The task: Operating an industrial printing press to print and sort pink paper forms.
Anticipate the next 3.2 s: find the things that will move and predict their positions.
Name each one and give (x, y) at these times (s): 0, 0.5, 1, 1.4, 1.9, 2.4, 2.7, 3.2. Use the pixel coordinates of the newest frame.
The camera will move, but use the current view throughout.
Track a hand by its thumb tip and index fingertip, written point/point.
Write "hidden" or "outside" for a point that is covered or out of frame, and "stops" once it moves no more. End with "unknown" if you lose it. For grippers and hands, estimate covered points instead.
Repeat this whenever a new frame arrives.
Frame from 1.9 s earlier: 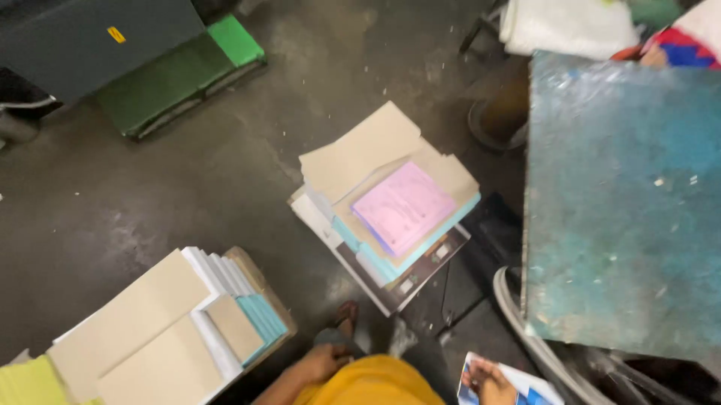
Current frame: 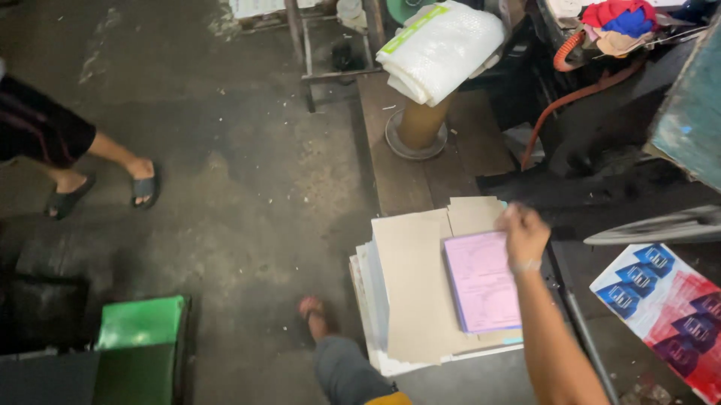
multicolored cloth rag: (620, 23) (620, 23) (636, 27) (564, 61) (471, 99) (436, 106) (455, 128) (464, 120)
right hand: (510, 211)/(507, 213) outside outside outside outside (435, 19)/(442, 14) (449, 78)/(453, 32) (443, 111)/(440, 107)

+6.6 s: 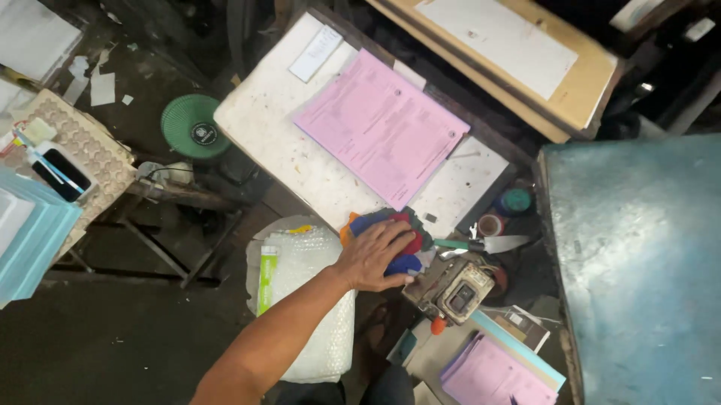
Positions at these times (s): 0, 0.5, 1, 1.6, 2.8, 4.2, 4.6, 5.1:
stack of pink and blue forms: hidden hidden hidden (669, 346) (489, 223) (606, 298) (618, 297) (614, 299)
left hand: (409, 282)/(412, 235) (413, 282)/(414, 237) (367, 349)/(372, 322) (409, 355)/(404, 335) (524, 193)/(529, 190) (647, 169)/(669, 152) (685, 179)/outside (661, 194)/(686, 173)

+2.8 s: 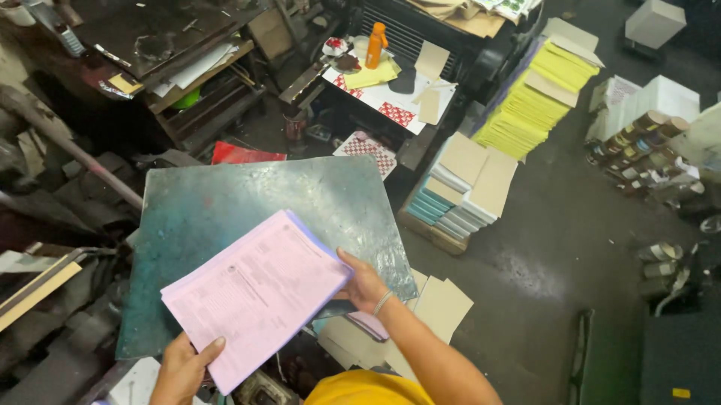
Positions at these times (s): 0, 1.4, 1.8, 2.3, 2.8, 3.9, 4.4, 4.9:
stack of pink and blue forms: (257, 295) (276, 237) (248, 264) (277, 246) (277, 252) (276, 279) (250, 230) (260, 258)
left hand: (221, 338)/(217, 324) (189, 306)/(171, 284) (198, 298)/(135, 275) (214, 285)/(194, 267) (212, 292)/(190, 276) (220, 296)/(211, 283) (170, 302)/(133, 275) (187, 295)/(161, 266)
right hand: (342, 248)/(325, 262) (342, 247)/(337, 239) (303, 254)/(321, 200) (319, 234)/(320, 216) (326, 240)/(322, 215) (318, 246)/(315, 232) (329, 223)/(319, 211) (320, 240)/(314, 213)

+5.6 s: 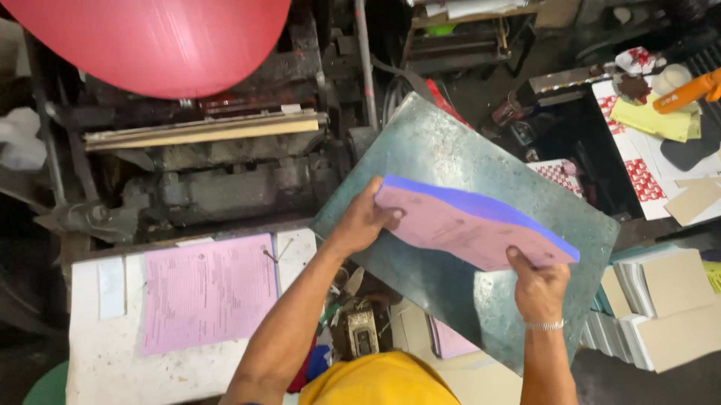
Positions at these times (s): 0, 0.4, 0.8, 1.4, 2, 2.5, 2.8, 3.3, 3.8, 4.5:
multicolored cloth rag: (312, 362) (312, 362) (312, 362) (312, 362) (312, 362) (312, 362) (312, 362) (312, 362) (312, 362) (298, 326)
stack of pink and blue forms: (473, 225) (418, 233) (408, 245) (446, 258) (440, 237) (452, 202) (458, 189) (455, 177) (472, 191) (472, 191)
left hand: (400, 212)/(398, 187) (386, 196)/(387, 184) (383, 195)/(390, 184) (461, 172)/(457, 155) (409, 140)/(399, 108) outside outside outside/(303, 397) outside/(270, 382) (267, 404)/(289, 374)
right hand: (512, 252)/(519, 239) (473, 239)/(475, 227) (478, 239)/(488, 224) (493, 250)/(498, 238) (496, 247)/(501, 234) (512, 230)/(524, 216) (515, 227)/(535, 210) (520, 216)/(525, 205) (343, 336)/(347, 333) (301, 312)/(308, 320)

